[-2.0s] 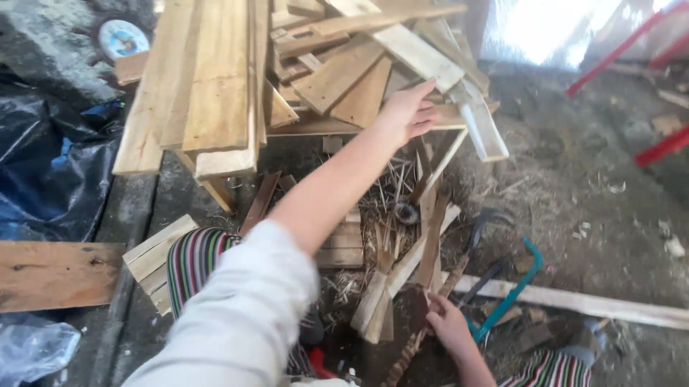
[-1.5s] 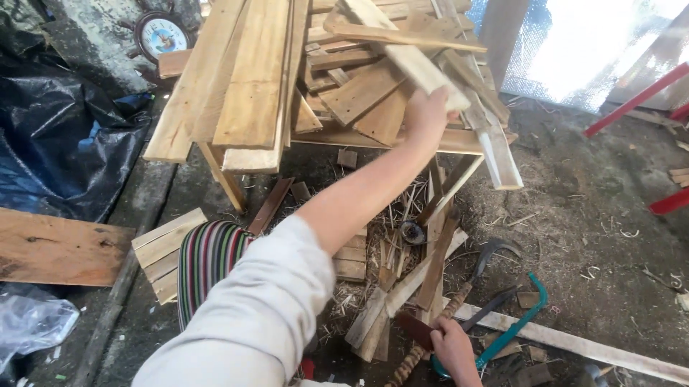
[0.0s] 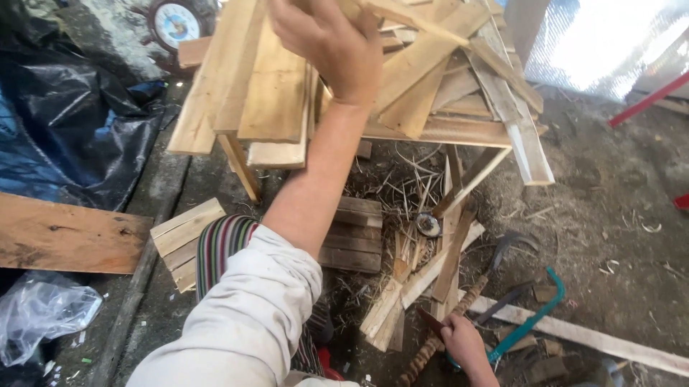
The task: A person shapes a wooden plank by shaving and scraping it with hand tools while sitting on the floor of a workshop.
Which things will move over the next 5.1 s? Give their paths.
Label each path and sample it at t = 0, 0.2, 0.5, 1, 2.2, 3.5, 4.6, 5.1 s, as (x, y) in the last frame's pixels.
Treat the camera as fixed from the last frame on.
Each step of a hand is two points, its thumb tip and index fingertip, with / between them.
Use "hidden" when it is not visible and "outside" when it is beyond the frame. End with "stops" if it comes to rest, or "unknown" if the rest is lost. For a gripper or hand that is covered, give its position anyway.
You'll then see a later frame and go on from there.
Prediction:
pale wooden plank: (347, 9) (306, 11) (225, 14) (566, 189) (387, 237) (386, 231) (381, 237) (387, 241)
piece of sandpaper: (431, 321) (427, 326) (424, 328) (437, 318) (500, 308) (429, 267) (398, 249) (408, 253)
left hand: (348, 4)/outside outside (261, 10)/(191, 10) (415, 257)/(454, 221) (345, 207)/(341, 214) (350, 220)/(350, 211) (343, 227)/(350, 205) (360, 222)/(358, 217)
right hand: (447, 332)/(448, 333) (448, 333)/(448, 332) (445, 335)/(446, 335) (463, 325)/(458, 324) (493, 309)/(504, 311) (427, 269)/(428, 260) (412, 258)/(415, 250) (412, 250)/(399, 255)

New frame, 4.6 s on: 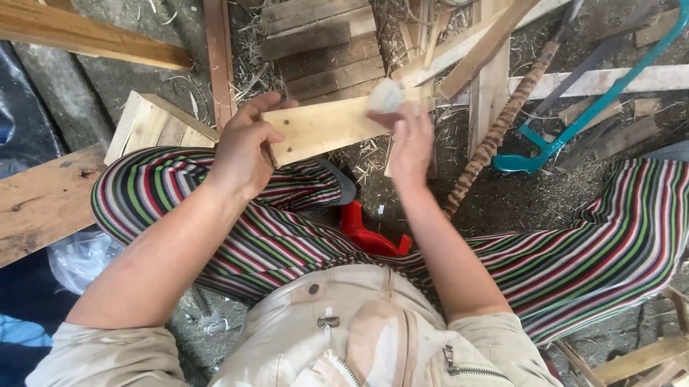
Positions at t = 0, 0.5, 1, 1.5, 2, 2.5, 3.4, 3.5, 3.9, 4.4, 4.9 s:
pale wooden plank: (336, 126) (346, 127) (348, 124) (345, 119) (356, 126) (360, 112) (233, 94) (240, 94) (222, 99) (280, 94) (242, 103)
piece of sandpaper: (386, 101) (403, 97) (379, 83) (455, 101) (459, 119) (375, 136) (375, 136) (375, 136) (382, 122) (220, 135) (262, 139)
left hand: (275, 139)/(272, 96) (294, 121)/(294, 106) (256, 133)/(272, 112) (212, 160)/(220, 139) (212, 163)/(230, 125) (229, 144)/(240, 114) (215, 111)/(238, 128) (223, 112)/(232, 115) (75, 127)/(135, 60) (118, 197)/(136, 67) (188, 118)/(165, 65)
right hand: (400, 120)/(402, 105) (397, 107)/(384, 120) (393, 121)/(385, 88) (520, 90)/(488, 73) (512, 86)/(502, 80) (468, 91)/(470, 91) (378, 168)/(376, 157) (385, 162)/(381, 151) (392, 111)/(406, 95) (223, 114)/(205, 75) (267, 131)/(261, 100)

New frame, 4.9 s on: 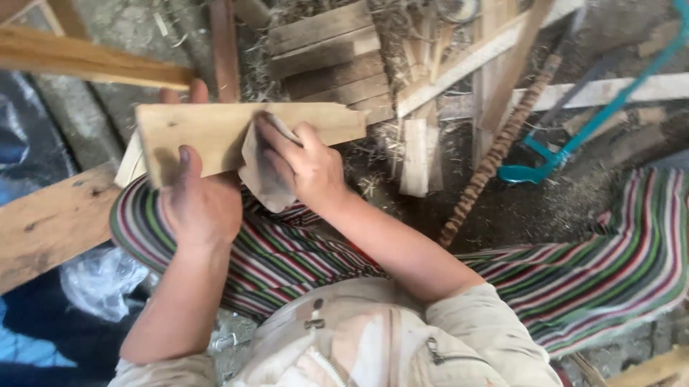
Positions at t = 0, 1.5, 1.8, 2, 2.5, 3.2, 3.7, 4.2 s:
pale wooden plank: (245, 131) (253, 114) (265, 129) (284, 156) (296, 161) (317, 178) (326, 171) (330, 174)
piece of sandpaper: (266, 161) (385, 175) stops
long-handled curved machete: (554, 61) (637, 122) (612, 129) (509, 165) (418, 180) (419, 179) (426, 178) (415, 178)
left hand: (193, 151)/(171, 96) (223, 139)/(211, 116) (259, 151)/(261, 138) (281, 185)/(275, 157) (296, 189)/(286, 158) (316, 220)/(307, 174) (317, 213)/(321, 194) (309, 198)/(330, 192)
right hand: (271, 152)/(264, 122) (582, 148)/(596, 146) (575, 137)/(578, 136) (492, 183)/(501, 182) (430, 201)/(439, 197) (418, 200)/(430, 198) (424, 197)/(434, 193) (406, 196)/(424, 197)

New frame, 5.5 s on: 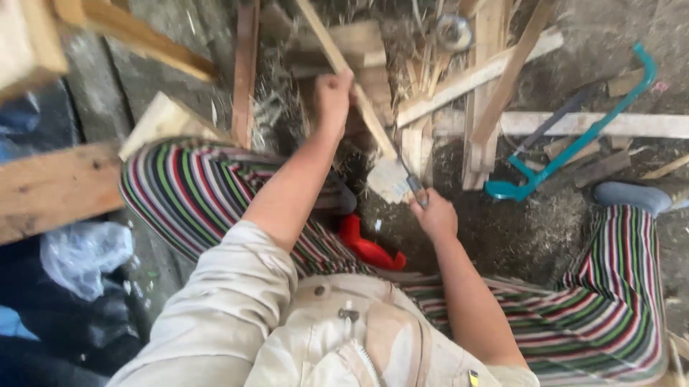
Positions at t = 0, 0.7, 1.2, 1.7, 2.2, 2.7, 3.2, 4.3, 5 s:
pale wooden plank: (342, 70) (342, 81) (335, 95) (326, 99) (323, 107) (322, 99) (323, 98) (320, 104) (331, 121)
long-handled curved machete: (415, 185) (431, 173) (441, 164) (409, 187) (403, 189) (424, 187) (418, 200) (425, 188) (414, 218)
left hand: (346, 74)/(345, 86) (374, 142)/(367, 144) (314, 166)/(309, 130) (287, 94)/(302, 107) (320, 117)/(312, 106) (316, 107)/(300, 116) (314, 103)/(295, 114) (303, 113)/(279, 125) (307, 147)/(291, 139)
right hand: (412, 202)/(424, 206) (419, 182)/(432, 193) (430, 174)/(442, 182) (397, 205)/(421, 197) (399, 206)/(412, 222) (419, 201)/(440, 204) (406, 208)/(427, 205) (417, 203)/(436, 209) (401, 225)/(421, 220)

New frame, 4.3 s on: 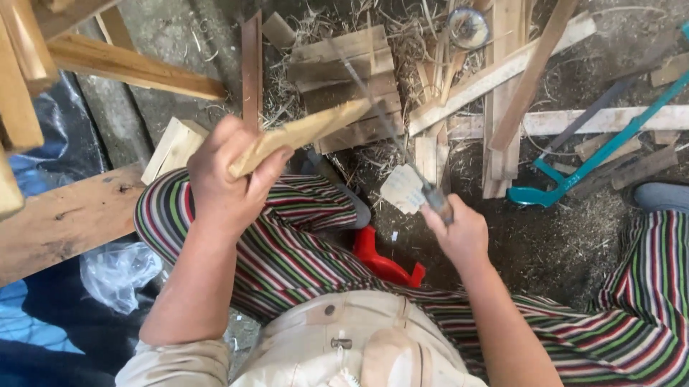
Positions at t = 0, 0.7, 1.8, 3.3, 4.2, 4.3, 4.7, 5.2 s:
pale wooden plank: (304, 131) (315, 148) (313, 143) (317, 151) (321, 133) (322, 135) (325, 139) (327, 139)
long-handled curved machete: (431, 193) (420, 226) (433, 223) (448, 193) (420, 224) (422, 221) (423, 215) (428, 198)
left hand: (287, 142)/(263, 157) (291, 178)/(277, 168) (285, 161)/(271, 159) (295, 164)/(285, 165) (296, 149)/(275, 165) (301, 148)/(274, 164) (303, 151)/(278, 177) (303, 157)/(287, 172)
right hand: (423, 210)/(444, 214) (407, 234)/(429, 228) (424, 230)/(446, 226) (443, 206)/(461, 210) (407, 229)/(427, 219) (407, 225)/(429, 217) (414, 223)/(434, 225) (428, 212)/(443, 213)

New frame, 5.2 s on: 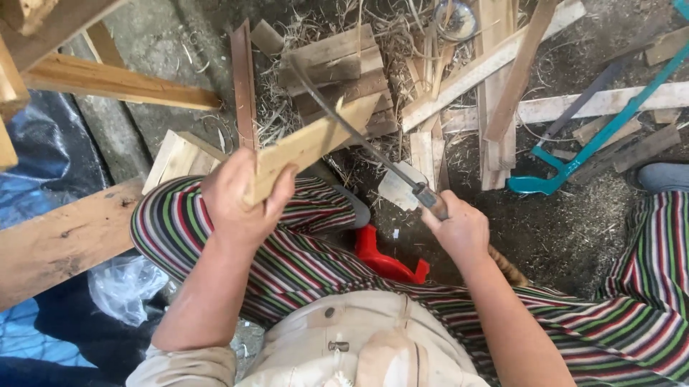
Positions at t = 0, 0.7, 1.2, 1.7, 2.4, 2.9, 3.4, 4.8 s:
pale wooden plank: (312, 142) (313, 138) (314, 144) (321, 145) (318, 147) (328, 162) (326, 159) (322, 163)
long-handled curved machete: (424, 196) (414, 200) (419, 192) (421, 200) (421, 194) (413, 214) (427, 216) (419, 184)
left hand: (289, 161)/(275, 177) (295, 160)/(266, 173) (292, 168)/(265, 182) (303, 164)/(280, 180) (294, 160)/(280, 165) (304, 179)/(295, 180) (300, 186)/(286, 175) (296, 188)/(286, 187)
right hand: (425, 209)/(441, 209) (410, 215)/(428, 212) (418, 212)/(435, 212) (416, 216)/(433, 211) (421, 208)/(435, 203) (407, 224)/(427, 215) (421, 228)/(440, 220) (417, 202)/(433, 201)

